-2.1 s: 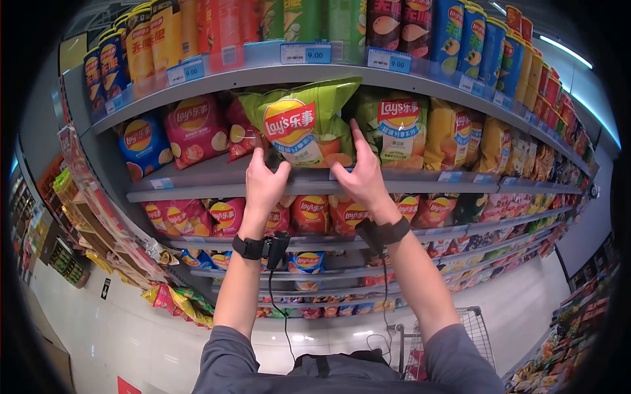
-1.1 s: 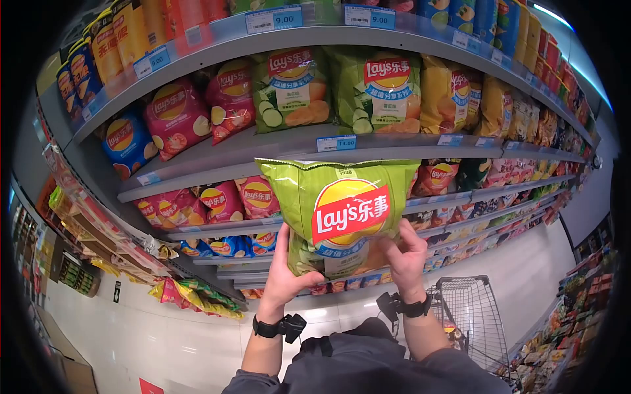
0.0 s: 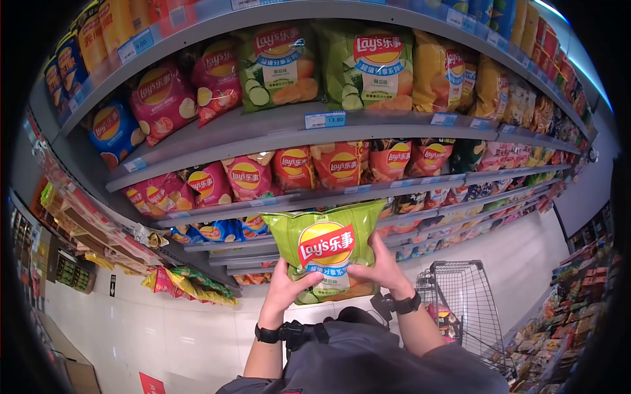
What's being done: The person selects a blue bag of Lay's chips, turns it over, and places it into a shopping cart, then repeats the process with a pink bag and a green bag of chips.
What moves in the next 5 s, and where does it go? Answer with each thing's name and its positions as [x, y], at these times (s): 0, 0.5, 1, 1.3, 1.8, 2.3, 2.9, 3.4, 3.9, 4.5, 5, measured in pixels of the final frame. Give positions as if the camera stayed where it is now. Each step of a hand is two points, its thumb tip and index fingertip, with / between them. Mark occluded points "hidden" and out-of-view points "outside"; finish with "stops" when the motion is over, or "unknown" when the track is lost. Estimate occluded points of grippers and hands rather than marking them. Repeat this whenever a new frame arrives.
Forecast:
green Lay's cucumber chip bag: [326, 252] [325, 254] [323, 260] [319, 261] [342, 243] [353, 262] [319, 259] [324, 251] [355, 239] [371, 250] [347, 246]
left hand: [320, 276]/[306, 251] [322, 278]/[306, 250] [315, 283]/[299, 254] [309, 284]/[295, 257] [330, 288]/[290, 251] [325, 294]/[326, 267] [306, 301]/[292, 270] [304, 289]/[310, 270] [321, 274]/[315, 253] [343, 298]/[327, 254] [312, 286]/[304, 259]
right hand: [346, 269]/[359, 222] [352, 279]/[360, 237] [349, 295]/[350, 252] [350, 297]/[348, 254] [359, 285]/[370, 246] [370, 277]/[354, 263] [350, 261]/[328, 260] [379, 265]/[368, 251] [386, 274]/[382, 252] [385, 275]/[375, 261] [361, 277]/[342, 260]

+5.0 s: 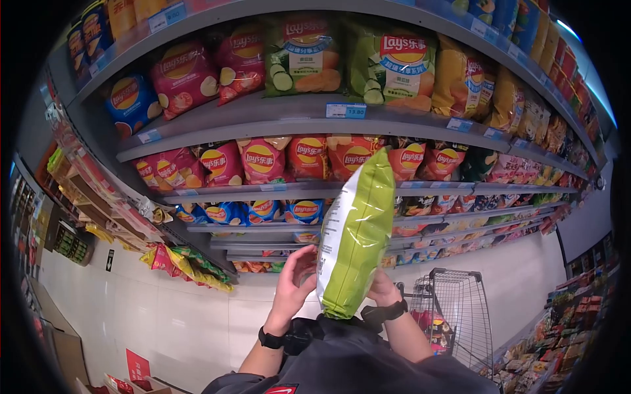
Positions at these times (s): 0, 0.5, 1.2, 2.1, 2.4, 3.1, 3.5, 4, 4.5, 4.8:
green Lay's cucumber chip bag: [355, 236] [332, 232] [342, 228] [333, 258] [331, 238] [332, 254] [337, 258] [341, 248] [345, 251] [345, 254]
left hand: [317, 272]/[310, 245] [315, 277]/[302, 241] [327, 259]/[310, 231] [305, 263]/[292, 239] [307, 267]/[294, 247] [298, 254]/[292, 244] [277, 248]/[299, 247] [277, 250]/[301, 257] [285, 244]/[310, 243] [306, 268]/[311, 238]
right hand: [366, 269]/[348, 251] [351, 263]/[357, 238] [373, 253]/[376, 231] [359, 256]/[368, 231] [364, 258]/[376, 231] [370, 270]/[368, 236] [374, 264]/[370, 247] [374, 262]/[368, 264] [380, 264]/[378, 242] [387, 266]/[380, 243]

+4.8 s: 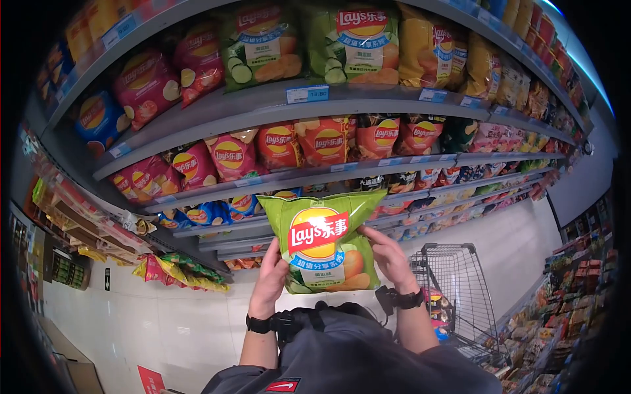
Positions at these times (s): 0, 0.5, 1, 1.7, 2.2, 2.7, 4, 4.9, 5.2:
green Lay's cucumber chip bag: [323, 242] [311, 236] [343, 237] [406, 227] [471, 225] [473, 259] [431, 287] stops
left hand: [282, 262]/[287, 229] [290, 249]/[282, 232] [326, 238]/[323, 226] [412, 218]/[407, 211] [491, 216]/[485, 211] [490, 252]/[490, 242] [439, 287]/[439, 283] [443, 273]/[439, 270] [438, 260]/[434, 257]
right hand: [369, 250]/[360, 227] [337, 258]/[361, 205] [370, 251]/[371, 224] [443, 236]/[440, 224] [500, 236]/[496, 230] [501, 264]/[514, 259] [443, 284]/[439, 293] [451, 284]/[444, 291] [459, 287]/[455, 297]

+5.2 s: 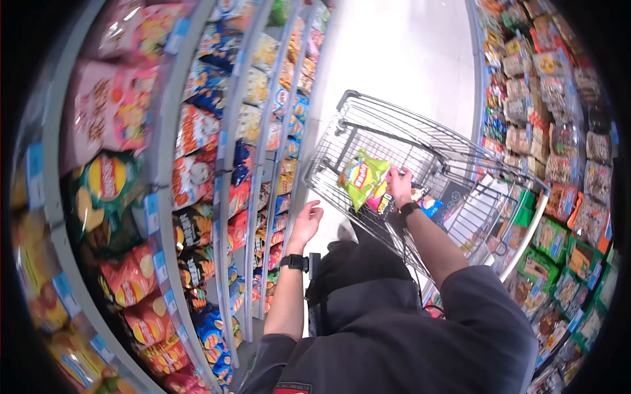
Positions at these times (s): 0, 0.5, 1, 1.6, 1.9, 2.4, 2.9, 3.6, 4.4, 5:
green Lay's cucumber chip bag: outside outside outside outside outside outside outside outside [218, 377] [214, 373]
left hand: [322, 211]/[318, 202] [273, 284]/[271, 272] [221, 364]/[213, 357] outside outside outside outside outside [232, 390]/[220, 374] [222, 386]/[216, 375]
right hand: [390, 166]/[401, 169] [293, 241]/[294, 236] [198, 357]/[197, 351] outside outside outside outside outside [233, 391]/[210, 365] [229, 380]/[214, 361]

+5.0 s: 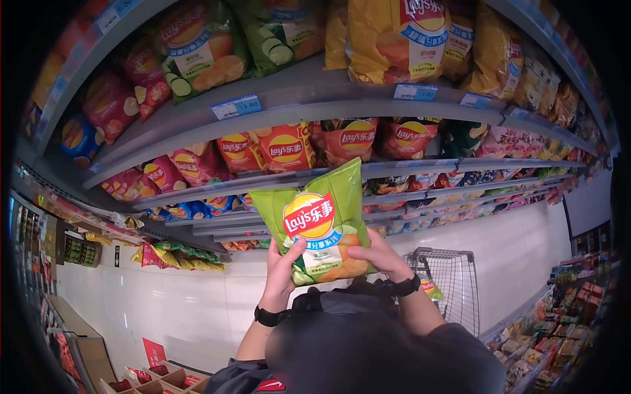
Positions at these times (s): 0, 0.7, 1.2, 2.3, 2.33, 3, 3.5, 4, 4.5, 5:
green Lay's cucumber chip bag: [314, 227] [312, 239] [303, 250] [330, 254] [327, 255] [282, 249] [314, 242] [308, 243] [305, 242] [309, 238]
left hand: [303, 241]/[294, 226] [300, 252]/[290, 232] [288, 262]/[283, 243] [298, 275]/[301, 255] [297, 277]/[301, 257] [251, 293]/[251, 255] [283, 286]/[283, 251] [283, 264]/[280, 247] [280, 258]/[279, 245] [284, 255]/[278, 242]
right hand: [347, 252]/[342, 226] [337, 255]/[340, 232] [325, 286]/[333, 248] [352, 271]/[342, 254] [346, 272]/[335, 259] [305, 275]/[313, 252] [348, 283]/[340, 256] [342, 285]/[334, 257] [344, 285]/[338, 247] [343, 282]/[341, 245]

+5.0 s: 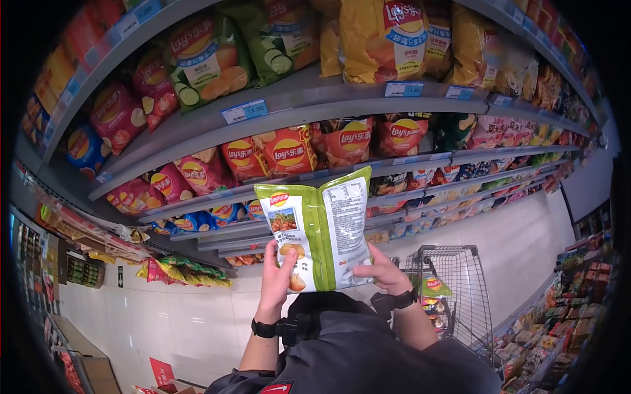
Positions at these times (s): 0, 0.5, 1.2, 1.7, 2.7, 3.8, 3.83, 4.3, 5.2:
green Lay's cucumber chip bag: [317, 232] [319, 226] [326, 244] [334, 241] [336, 241] [326, 261] [325, 261] [333, 269] [332, 269]
left hand: [294, 250]/[287, 239] [300, 261]/[271, 242] [303, 269]/[310, 251] [302, 272]/[300, 245] [319, 264]/[313, 247] [302, 271]/[295, 242] [302, 271]/[294, 243] [309, 285]/[297, 249] [277, 264]/[293, 252]
right hand: [354, 271]/[347, 239] [349, 271]/[347, 236] [370, 250]/[359, 234] [366, 258]/[355, 242] [369, 272]/[361, 247] [350, 272]/[348, 237] [350, 272]/[347, 237] [358, 270]/[348, 248] [365, 270]/[357, 247]

